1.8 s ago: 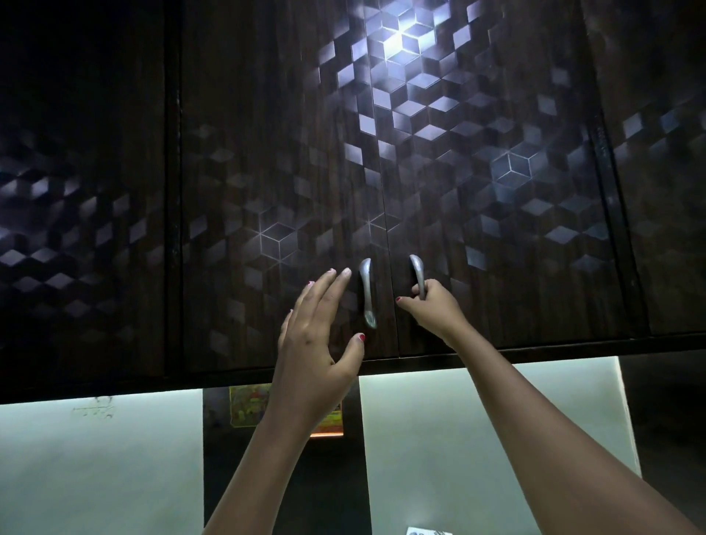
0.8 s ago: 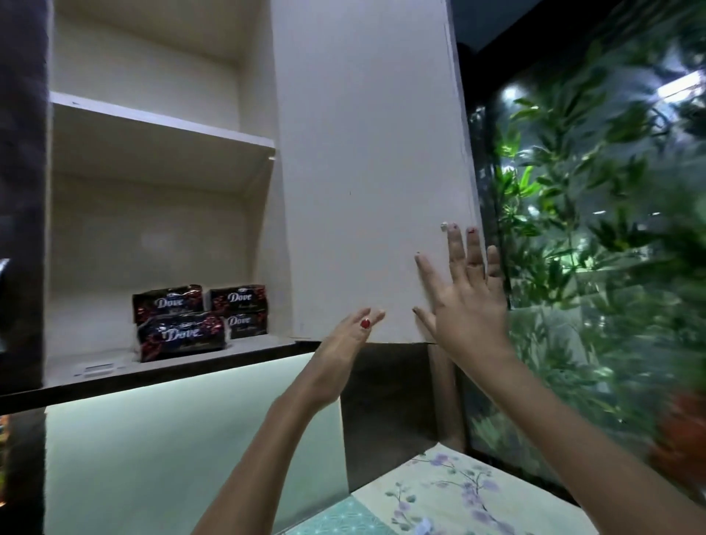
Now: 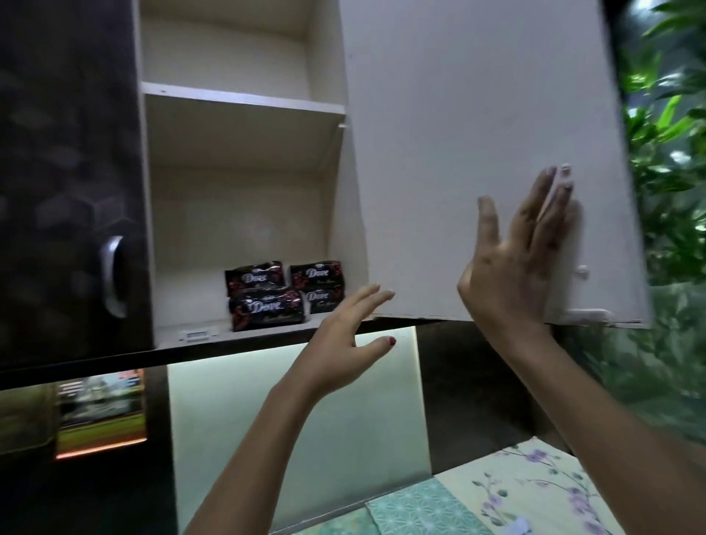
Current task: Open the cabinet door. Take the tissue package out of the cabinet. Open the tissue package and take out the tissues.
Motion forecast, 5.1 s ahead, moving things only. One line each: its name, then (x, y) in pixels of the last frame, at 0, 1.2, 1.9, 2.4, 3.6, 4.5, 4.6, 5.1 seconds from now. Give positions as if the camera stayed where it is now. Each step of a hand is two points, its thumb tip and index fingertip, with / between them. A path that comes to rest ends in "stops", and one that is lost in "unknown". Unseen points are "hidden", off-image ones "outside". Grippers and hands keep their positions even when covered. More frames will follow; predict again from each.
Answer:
dark patterned cabinet door: (488, 160) (302, 165) (302, 165) (302, 165) (302, 165) hidden hidden hidden
dark patterned cabinet door: (69, 179) outside hidden outside hidden hidden hidden hidden
black and clear Dove tissue package: (267, 309) (267, 309) (267, 309) (267, 309) (123, 334) outside outside outside
stack of white tissues: hidden hidden hidden hidden (77, 327) outside stops
left hand: (392, 334)/(396, 286) outside unknown
right hand: (497, 258)/(490, 197) outside outside (71, 304)/(77, 280) (157, 361)/(154, 366) outside outside outside

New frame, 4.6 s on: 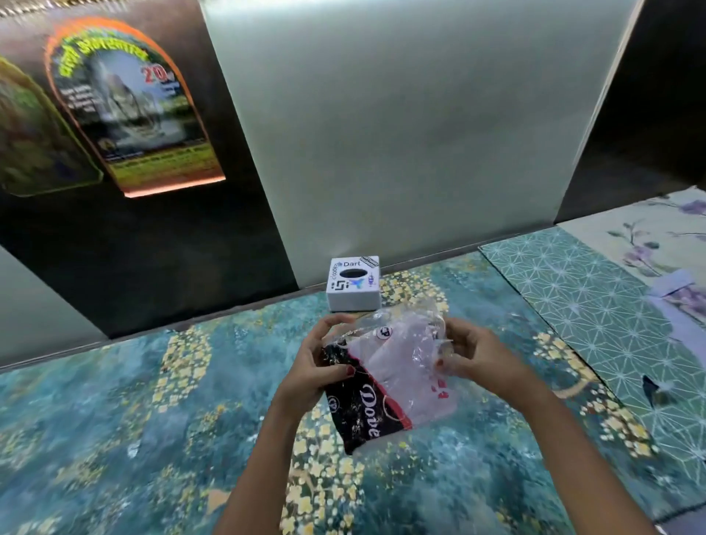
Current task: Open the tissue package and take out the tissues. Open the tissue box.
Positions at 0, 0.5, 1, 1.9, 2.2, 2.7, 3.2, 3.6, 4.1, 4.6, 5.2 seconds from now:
black and clear Dove tissue package: (389, 381) (387, 371) (391, 394) (383, 452) stops
stack of white tissues: (397, 373) (394, 368) (407, 393) (377, 406) (388, 397) (385, 421) stops
white printed tissue box with oval slot: (353, 282) (353, 282) (353, 282) (353, 282) (353, 282) (353, 282) (353, 282) (351, 283) (366, 356) (426, 384) (398, 386)
square tissue box lid with four dark feet: hidden hidden hidden hidden hidden hidden hidden hidden hidden (392, 386) (397, 373)
left hand: (357, 373)/(358, 324) (360, 350)/(362, 309) (368, 354)/(363, 338) (335, 360)/(339, 352) (375, 388)/(375, 371) (352, 395)/(349, 368) (327, 339)/(332, 325) (316, 320)/(305, 308) (372, 349)/(388, 341) (401, 397)/(386, 335) (347, 346)/(368, 345)
right hand: (426, 371)/(422, 328) (390, 375)/(390, 362) (399, 388)/(400, 383) (377, 408)/(388, 385) (383, 389)/(403, 347) (383, 399)/(384, 365) (364, 308)/(361, 279) (357, 311)/(363, 286) (395, 390)/(389, 342) (438, 416)/(401, 369) (417, 357)/(407, 372)

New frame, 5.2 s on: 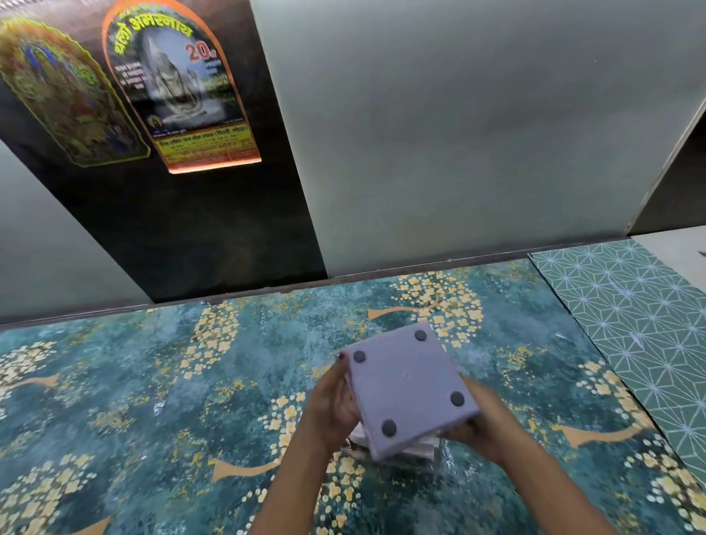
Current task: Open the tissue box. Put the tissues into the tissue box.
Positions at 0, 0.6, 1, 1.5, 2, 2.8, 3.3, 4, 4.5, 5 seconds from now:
stack of white tissues: (414, 448) (414, 448) (414, 448) (414, 448) (414, 448) (414, 448) (414, 448) (414, 448) (414, 448) (396, 404)
white printed tissue box with oval slot: (406, 397) (399, 380) (396, 371) (378, 400) (367, 396) (406, 363) (392, 370) (373, 321) (322, 330) (303, 361)
square tissue box lid with four dark feet: (407, 384) (430, 376) (423, 374) (418, 395) (412, 393) (441, 361) (443, 368) (485, 355) (477, 359) (483, 364)
left hand: (354, 348)/(381, 348) (413, 339)/(396, 328) (411, 403)/(369, 304) (387, 380)/(404, 366) (380, 372)/(400, 360) (406, 385)/(386, 293) (375, 380)/(393, 346) (336, 332)/(369, 331) (295, 342)/(303, 349) (384, 401)/(359, 395)
right hand: (432, 370)/(419, 384) (420, 388)/(411, 340) (422, 426)/(426, 316) (407, 459)/(397, 318) (399, 451)/(391, 320) (428, 375)/(398, 330) (461, 383)/(421, 327) (493, 344)/(494, 343) (470, 360)/(477, 347) (415, 389)/(417, 388)

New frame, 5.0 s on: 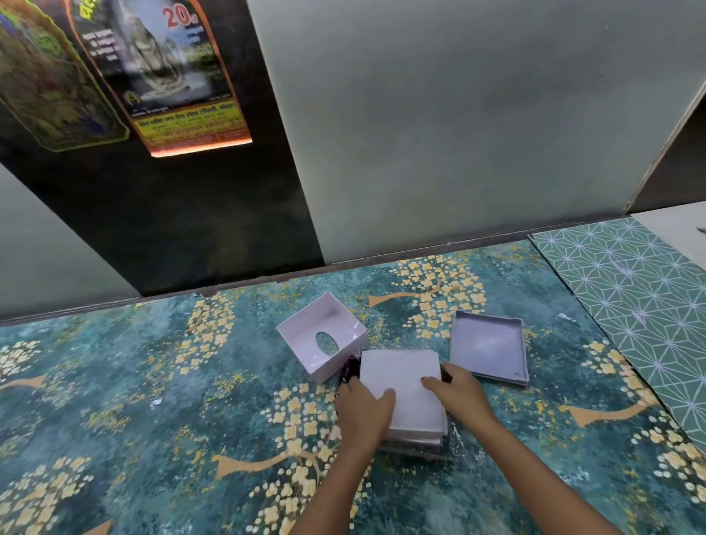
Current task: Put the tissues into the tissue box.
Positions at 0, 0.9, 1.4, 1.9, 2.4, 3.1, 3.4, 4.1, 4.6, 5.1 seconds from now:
stack of white tissues: (403, 392) (419, 395) (414, 404) (412, 397) (405, 409) (329, 325) (328, 324) (365, 357) (363, 357) (369, 360)
white printed tissue box with oval slot: (322, 336) (322, 336) (322, 336) (322, 336) (322, 336) (322, 336) (290, 363) (364, 403) (371, 391) (371, 391)
left hand: (390, 389)/(364, 384) (415, 417)/(404, 375) (414, 414)/(384, 375) (408, 398)/(373, 361) (390, 416)/(375, 384) (299, 305)/(294, 322) (283, 336)/(279, 332) (326, 365)/(336, 359) (341, 362)/(326, 338) (346, 362)/(348, 335)
right hand: (423, 377)/(424, 375) (421, 423)/(442, 346) (415, 433)/(433, 379) (420, 399)/(437, 371) (409, 411)/(428, 383) (333, 312)/(345, 303) (336, 316)/(347, 308) (382, 349)/(392, 321) (374, 349)/(388, 331) (376, 357)/(389, 320)

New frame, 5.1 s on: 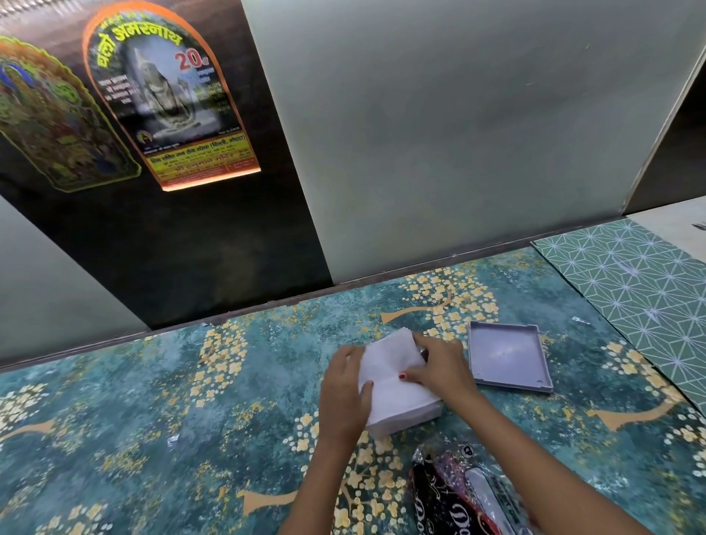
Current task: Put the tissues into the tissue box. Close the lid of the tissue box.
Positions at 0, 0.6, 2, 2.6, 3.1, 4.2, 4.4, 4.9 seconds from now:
white printed tissue box with oval slot: (402, 415) (402, 415) (402, 415) (400, 397) (413, 397) (410, 419) (416, 418) (406, 385)
square tissue box lid with four dark feet: (509, 356) (509, 356) (509, 356) (508, 354) (457, 319) (402, 381) stops
left hand: (368, 381)/(367, 354) (394, 391)/(391, 360) (376, 407)/(373, 383) (373, 394)/(360, 367) (370, 389)/(358, 367) (370, 377)/(377, 384) (369, 381)/(355, 376) (367, 379)/(365, 374)
right hand: (398, 374)/(406, 335) (400, 384)/(389, 350) (427, 390)/(396, 370) (486, 400)/(485, 383) (496, 311)/(485, 310) (421, 355)/(425, 346) (423, 353)/(429, 337) (420, 346)/(420, 336)

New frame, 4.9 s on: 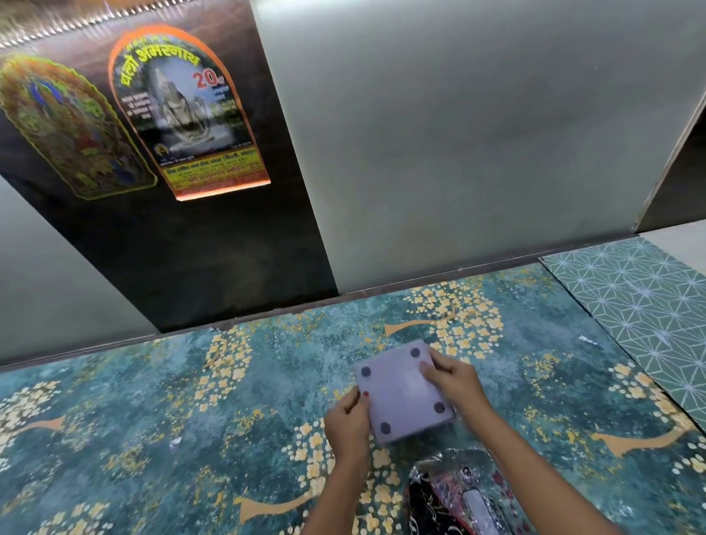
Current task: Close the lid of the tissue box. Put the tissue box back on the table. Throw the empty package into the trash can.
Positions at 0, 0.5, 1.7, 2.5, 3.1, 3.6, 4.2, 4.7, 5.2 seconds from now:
black and clear Dove tissue package: (461, 494) (461, 494) (461, 494) (461, 494) (461, 494) (461, 494) (445, 496) outside outside
white printed tissue box with oval slot: (405, 399) (415, 348) (390, 344) (338, 302) stops
left hand: (366, 391)/(366, 386) (411, 386)/(410, 362) (371, 349)/(374, 351) (341, 326)/(328, 317) (338, 325)/(330, 312) (379, 398)/(373, 382) (421, 480)/(429, 453) outside outside
right hand: (421, 361)/(422, 350) (466, 304)/(435, 309) (408, 352)/(409, 322) (359, 317)/(363, 291) (365, 310)/(367, 285) (421, 410)/(416, 379) (458, 445)/(444, 433) outside unknown

